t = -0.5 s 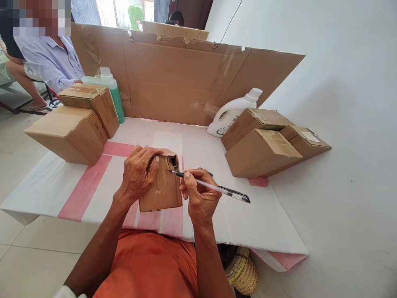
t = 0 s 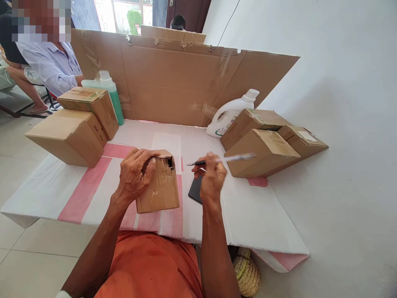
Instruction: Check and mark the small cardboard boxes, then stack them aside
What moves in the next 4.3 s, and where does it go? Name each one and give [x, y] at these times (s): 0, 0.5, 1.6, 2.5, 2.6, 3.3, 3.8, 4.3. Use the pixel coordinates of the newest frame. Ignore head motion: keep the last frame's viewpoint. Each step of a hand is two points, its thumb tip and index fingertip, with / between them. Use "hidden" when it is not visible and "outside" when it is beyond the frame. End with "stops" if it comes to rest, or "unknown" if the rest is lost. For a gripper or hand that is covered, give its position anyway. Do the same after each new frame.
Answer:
black and clear pen: [220, 160] [178, 158] [176, 163] stops
black smartphone: [195, 189] [195, 189] [204, 196] [170, 196] [170, 197] [204, 186] stops
small taped cardboard box with torn corner: [158, 185] [158, 183] [157, 185] [147, 192] [147, 192] [157, 187] [156, 187] [157, 160]
left hand: [153, 158]/[160, 156] [154, 158]/[161, 156] [153, 160]/[161, 158] [153, 162]/[161, 160] [153, 162]/[162, 160] [153, 163]/[161, 160] [136, 157]/[144, 148] unknown
right hand: [207, 150]/[196, 162] [175, 164]/[182, 167] [202, 208]/[198, 198] [196, 197]/[154, 202] [196, 199]/[153, 205] [212, 181]/[207, 192] [204, 187]/[202, 188] [185, 165]/[167, 160]

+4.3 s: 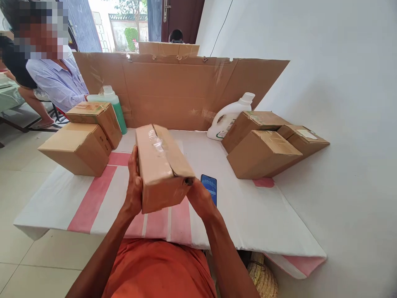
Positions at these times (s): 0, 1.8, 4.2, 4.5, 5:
small taped cardboard box with torn corner: [163, 168] [102, 193] hidden [53, 176] [53, 176]
plain cardboard box with marked corner: [263, 154] hidden [289, 191] [253, 182] [157, 187]
right hand: [190, 171]/[172, 167] [120, 205]/[119, 190] [277, 204]/[283, 196] [259, 206]/[246, 194] [172, 191]/[167, 182]

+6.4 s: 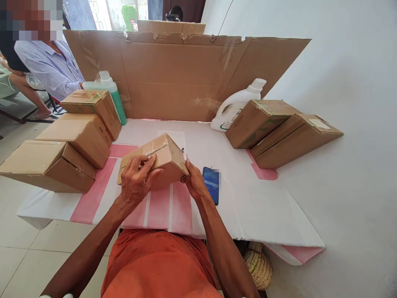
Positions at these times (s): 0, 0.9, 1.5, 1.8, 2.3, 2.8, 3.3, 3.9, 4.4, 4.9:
black and clear pen: [183, 151] [183, 151] [183, 151] [183, 151] [183, 151] [183, 151] [185, 157] [234, 162] [183, 167] [216, 162]
plain cardboard box with marked corner: [155, 162] [158, 173] [159, 183] [161, 185] [158, 186] [164, 181] [164, 181] [165, 183] stops
left hand: [160, 168]/[157, 156] [136, 152]/[140, 155] [167, 154]/[154, 148] [166, 159]/[153, 153] [161, 160]/[154, 153] [162, 159]/[154, 150] [165, 162]/[156, 152] [167, 159]/[158, 150] [164, 160]/[159, 151] [162, 160]/[158, 151]
right hand: [188, 158]/[183, 168] [171, 161]/[175, 144] [171, 177]/[183, 157] [175, 161]/[180, 148] [165, 171]/[177, 149] [197, 166]/[195, 170] [187, 155]/[187, 154] [212, 166]/[205, 167] [182, 184]/[179, 153] [202, 189]/[204, 158]

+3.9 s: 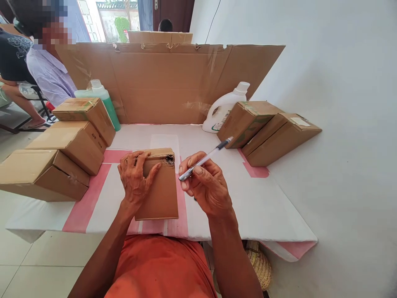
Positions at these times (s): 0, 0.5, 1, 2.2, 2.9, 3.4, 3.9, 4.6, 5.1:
black and clear pen: hidden hidden [167, 159] hidden hidden hidden [176, 163] [185, 167] [185, 167]
right hand: [194, 166]/[189, 167] [171, 185]/[168, 155] [183, 187]/[186, 158] [188, 166]/[178, 161] [182, 166]/[174, 168] [195, 166]/[190, 173] [174, 160]/[178, 166] [197, 188]/[213, 186] [194, 192]/[197, 189]

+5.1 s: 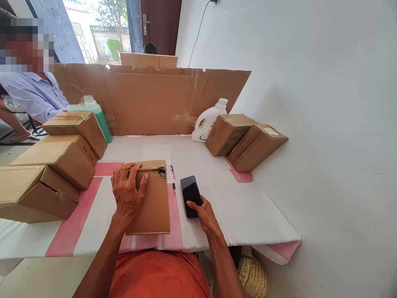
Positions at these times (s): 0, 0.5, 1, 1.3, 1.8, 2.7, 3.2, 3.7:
black smartphone: [191, 196] [169, 197] [153, 193] [153, 194] [170, 194] [199, 194] stops
plain cardboard box with marked corner: [148, 198] [145, 199] [141, 199] [141, 199] [146, 198] [148, 193] [150, 184] [148, 197]
left hand: [144, 174]/[141, 166] [144, 174]/[141, 166] [142, 176]/[142, 166] [143, 176]/[142, 166] [145, 175]/[141, 166] [147, 168]/[143, 158] [133, 163]/[131, 157] [115, 190]/[123, 177]
right hand: [187, 201]/[190, 198] [171, 202]/[159, 199] [170, 194]/[147, 198] [178, 188]/[147, 199] [196, 189]/[159, 197] [202, 192]/[203, 197] [176, 183]/[163, 177] [183, 187]/[159, 188]

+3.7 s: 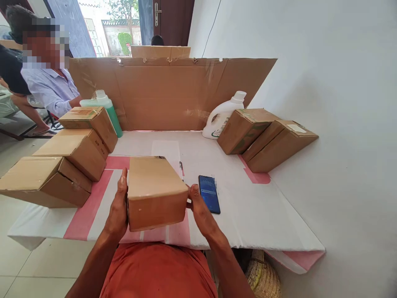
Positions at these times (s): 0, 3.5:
narrow cardboard box with white label: [279, 146] [276, 163]
left hand: [125, 184]/[132, 171] [261, 162]/[258, 156]
right hand: [193, 184]/[168, 184] [255, 182]/[263, 178]

